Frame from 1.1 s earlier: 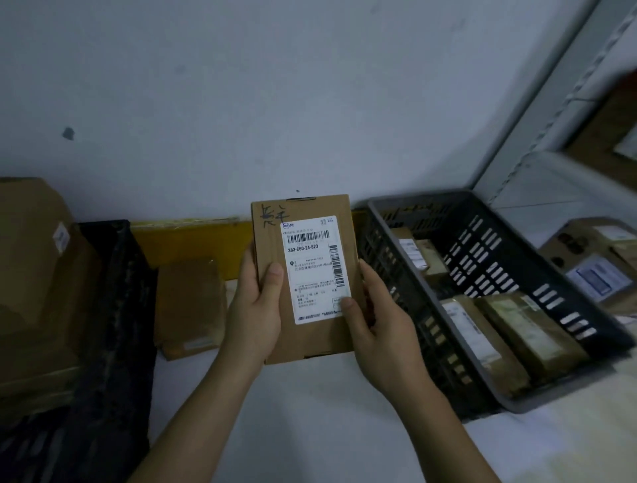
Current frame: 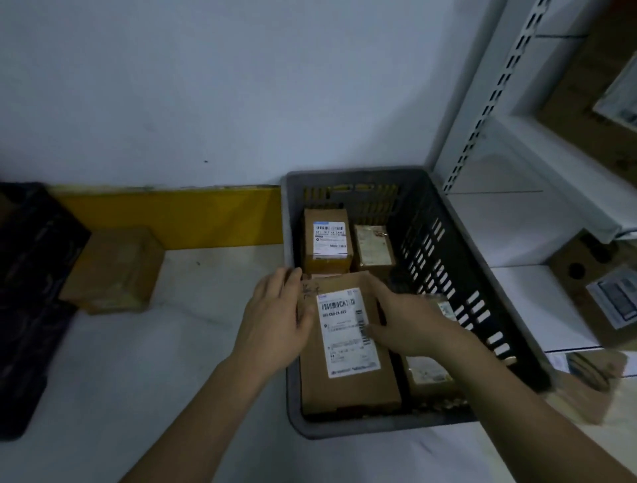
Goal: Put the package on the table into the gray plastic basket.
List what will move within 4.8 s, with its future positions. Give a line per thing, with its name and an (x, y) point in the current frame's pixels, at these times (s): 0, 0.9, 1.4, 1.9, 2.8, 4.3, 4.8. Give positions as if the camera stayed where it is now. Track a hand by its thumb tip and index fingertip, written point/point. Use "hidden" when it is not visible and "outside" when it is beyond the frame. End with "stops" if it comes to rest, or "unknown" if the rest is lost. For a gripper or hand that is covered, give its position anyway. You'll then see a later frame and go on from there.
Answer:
cardboard box with yellow tape and red-stamped label: (114, 269) (114, 269) (114, 269) (114, 269) (109, 240) (51, 259) (31, 315)
left hand: (311, 305)/(297, 268) (237, 294)/(215, 258) (71, 325)/(45, 294) (123, 284)/(88, 264) (95, 263)/(90, 252) outside (4, 313)/(36, 228)
right hand: (364, 327)/(361, 276) (258, 320)/(284, 270) (98, 337)/(138, 290) (132, 305)/(162, 270) (131, 273)/(175, 259) (56, 296)/(120, 271) (6, 283)/(32, 205)

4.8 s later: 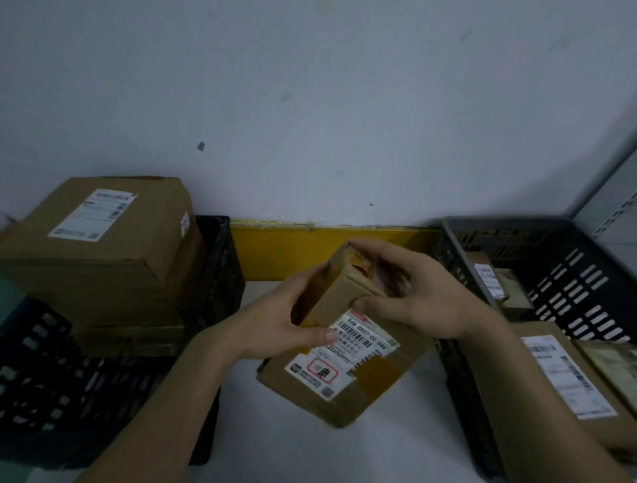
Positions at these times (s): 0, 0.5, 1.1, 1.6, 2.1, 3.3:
cardboard box with yellow tape and red-stamped label: (345, 339) (339, 316) (527, 317) outside (572, 261) (527, 278)
left hand: (340, 335)/(338, 262) (317, 293)/(313, 279) (513, 340)/(492, 302) outside/(619, 302) (577, 317)/(529, 266) (542, 319)/(491, 276)
right hand: (356, 309)/(352, 243) (351, 355)/(366, 317) (561, 372)/(556, 338) outside (601, 268)/(592, 256) (535, 323)/(525, 269)

